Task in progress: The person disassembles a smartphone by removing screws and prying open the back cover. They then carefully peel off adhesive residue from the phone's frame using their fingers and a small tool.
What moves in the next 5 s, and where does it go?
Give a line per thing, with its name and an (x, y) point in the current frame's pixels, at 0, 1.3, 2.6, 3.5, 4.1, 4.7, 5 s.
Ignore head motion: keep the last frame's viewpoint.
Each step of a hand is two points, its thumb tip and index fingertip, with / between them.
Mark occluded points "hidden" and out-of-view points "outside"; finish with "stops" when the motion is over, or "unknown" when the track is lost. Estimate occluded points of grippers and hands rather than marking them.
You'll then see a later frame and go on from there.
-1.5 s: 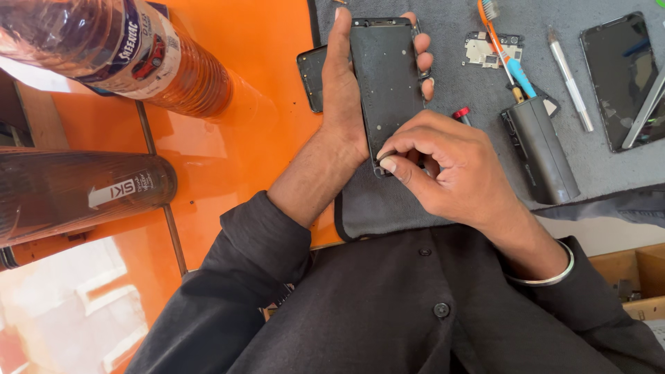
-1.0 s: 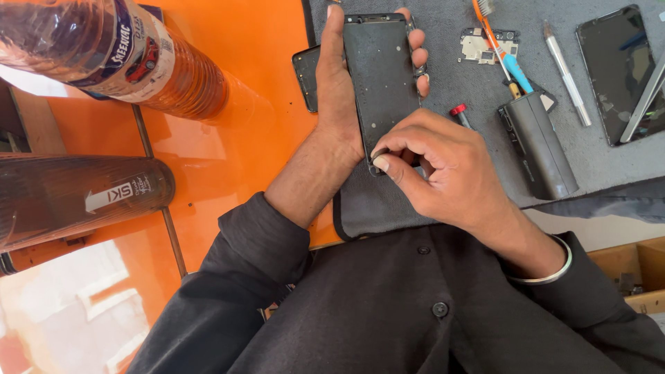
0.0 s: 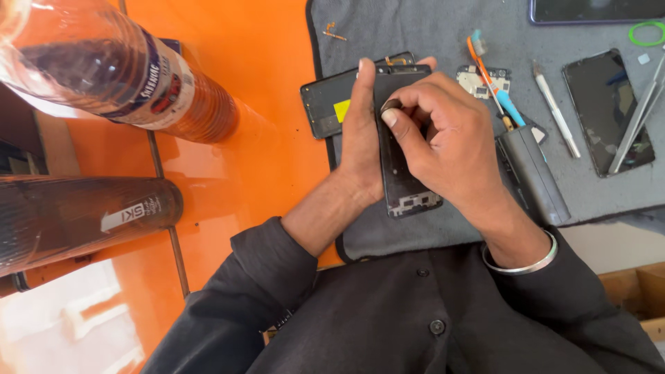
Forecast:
black smartphone frame: (405, 140) (394, 131) (400, 136) stops
small thin dark scraping tool: (391, 106) hidden (441, 112) (399, 74) (402, 73) (376, 97) (394, 84)
left hand: (358, 66)/(426, 72) (341, 53)/(416, 56) (338, 57)/(425, 47) (343, 68)/(409, 46) (342, 77)/(401, 48) (343, 82)/(409, 53) (343, 84)/(402, 51)
right hand: (386, 115)/(396, 107) (400, 185)/(401, 177) (448, 113)/(455, 67) (393, 82)/(405, 80) (396, 79)/(409, 80) (375, 100)/(393, 101) (390, 86)/(408, 93)

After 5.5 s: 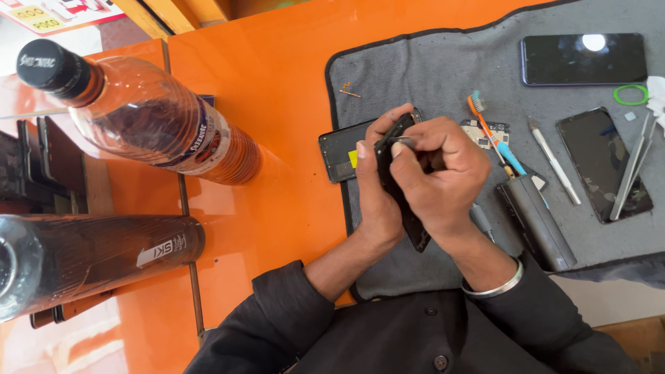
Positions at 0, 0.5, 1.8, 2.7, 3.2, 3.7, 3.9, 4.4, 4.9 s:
black smartphone frame: (408, 187) (402, 186) (411, 190) (420, 199) stops
small thin dark scraping tool: (405, 142) (386, 149) (403, 150) (404, 157) (416, 150) (410, 158) (416, 142) (418, 136) (415, 144)
left hand: (358, 142)/(406, 111) (353, 147)/(401, 111) (359, 140)/(415, 111) (378, 133)/(432, 125) (379, 130)/(429, 130) (384, 123)/(428, 140) (394, 122)/(440, 147) (393, 117)/(444, 138) (391, 117)/(445, 140)
right hand: (398, 145)/(412, 151) (387, 150)/(403, 154) (394, 152)/(410, 157) (404, 158)/(413, 152) (408, 148)/(420, 145) (410, 156)/(418, 148) (413, 148)/(423, 142) (418, 138)/(427, 138) (415, 143)/(423, 141)

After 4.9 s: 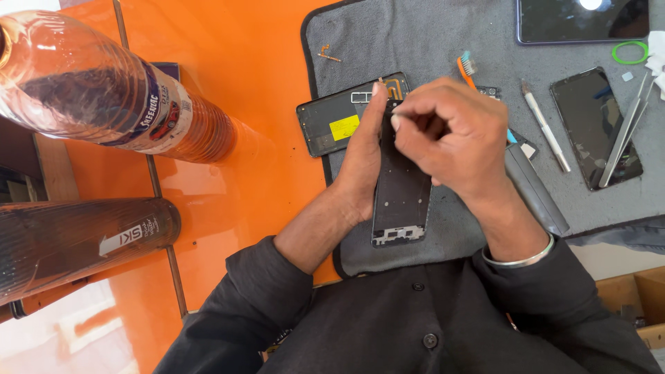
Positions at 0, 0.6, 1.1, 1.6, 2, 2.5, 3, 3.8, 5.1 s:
black smartphone frame: (405, 177) (400, 168) (394, 161) (380, 155) (380, 156) (373, 152) (376, 153) (386, 165) (369, 148)
small thin dark scraping tool: (399, 115) (386, 154) (375, 152) (363, 179) (361, 180) (356, 217) (361, 225) (349, 232) (351, 223)
left hand: (373, 86)/(432, 110) (373, 82)/(434, 109) (356, 77)/(426, 93) (334, 76)/(402, 95) (341, 75)/(401, 95) (326, 70)/(390, 89) (342, 74)/(404, 93) (372, 77)/(422, 115) (332, 72)/(392, 88)
right hand: (399, 114)/(407, 112) (390, 143)/(397, 137) (376, 156)/(381, 149) (363, 185)/(367, 180) (360, 192)/(363, 186) (357, 211)/(358, 207) (367, 225)/(366, 221) (358, 230)/(356, 229) (354, 220)/(352, 216)

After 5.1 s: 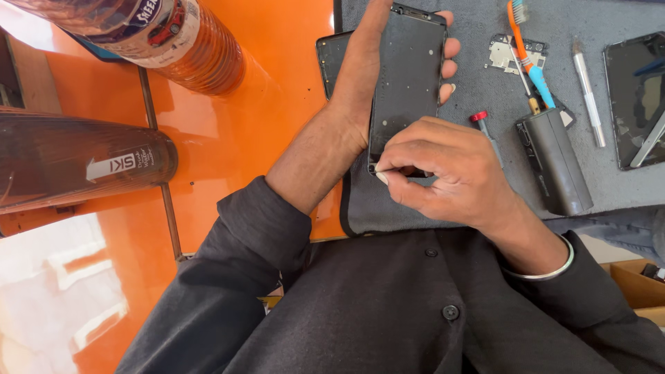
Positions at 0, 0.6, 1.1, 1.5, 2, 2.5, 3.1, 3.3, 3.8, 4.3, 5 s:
black smartphone frame: (406, 93) (404, 84) (413, 84) (409, 86) (414, 93) (416, 88) (429, 98) (433, 101) (426, 101) (428, 28) (485, 100)
small thin dark scraping tool: (382, 171) (386, 153) (396, 138) (397, 128) (396, 150) (406, 95) (423, 63) (431, 39) (475, 10) hidden hidden
left hand: outside/(445, 21) outside/(433, 10) outside/(441, 7) outside/(440, 14) outside/(452, 15) outside/(454, 14) outside/(467, 17) outside/(455, 36) outside/(444, 15) outside (421, 25)/(479, 25)
right hand: (385, 169)/(386, 162) (387, 156)/(391, 147) (394, 142)/(397, 136) (395, 135)/(401, 127) (396, 146)/(403, 140) (399, 106)/(407, 101) (415, 74)/(425, 70) (426, 46)/(435, 46) (469, 22)/(473, 15) (503, 52)/(483, 46) outside

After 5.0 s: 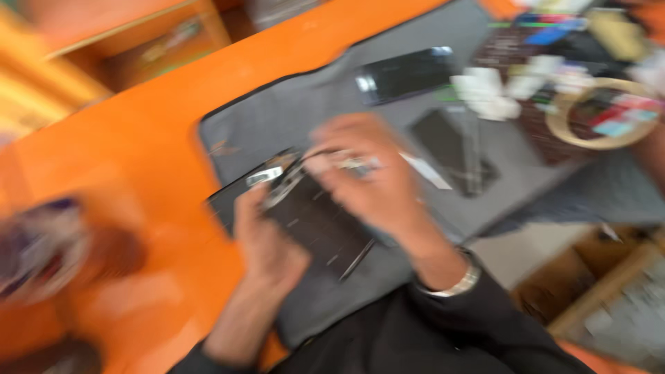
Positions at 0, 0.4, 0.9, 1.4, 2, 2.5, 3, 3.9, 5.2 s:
black smartphone frame: (322, 220) (305, 213) (303, 206) (290, 210) (292, 208) (293, 208) (299, 212) (289, 205) (283, 203)
small thin dark scraping tool: hidden (298, 167) (286, 165) (269, 188) hidden hidden (268, 206) (272, 194) (265, 190)
left hand: (261, 183)/(305, 162) (263, 218)/(285, 146) (236, 197)/(290, 152) (215, 190)/(286, 163) (214, 184)/(290, 159) (209, 184)/(293, 156) (206, 184)/(299, 161) (201, 188)/(295, 161) (194, 188)/(285, 159)
right hand: (313, 163)/(315, 151) (299, 174)/(302, 164) (285, 170)/(292, 163) (267, 195)/(276, 194) (268, 195)/(284, 198) (271, 204)/(283, 204) (267, 207)/(273, 202) (265, 196)/(278, 196) (256, 196)/(270, 196)

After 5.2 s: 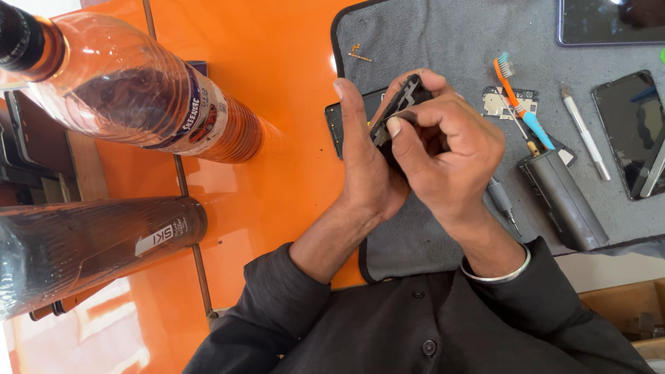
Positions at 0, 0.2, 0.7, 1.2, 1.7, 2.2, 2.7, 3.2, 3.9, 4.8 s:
small thin dark scraping tool: (403, 117) (391, 136) (400, 120) (402, 120) (423, 97) (438, 90) (435, 91) (433, 91) (470, 104) (489, 102)
left hand: (327, 90)/(433, 88) (325, 91)/(435, 90) (327, 91)/(431, 89) (328, 91)/(434, 84) (336, 92)/(431, 88) (343, 99)/(440, 78) (352, 103)/(441, 83) (360, 112)/(433, 82) (340, 100)/(419, 82) (331, 92)/(416, 69)
right hand: (391, 121)/(406, 126) (387, 133)/(399, 136) (393, 123)/(404, 127) (396, 126)/(408, 130) (411, 102)/(421, 107) (426, 93)/(434, 104) (426, 93)/(435, 105) (424, 92)/(434, 111) (464, 105)/(471, 112) (476, 105)/(478, 82)

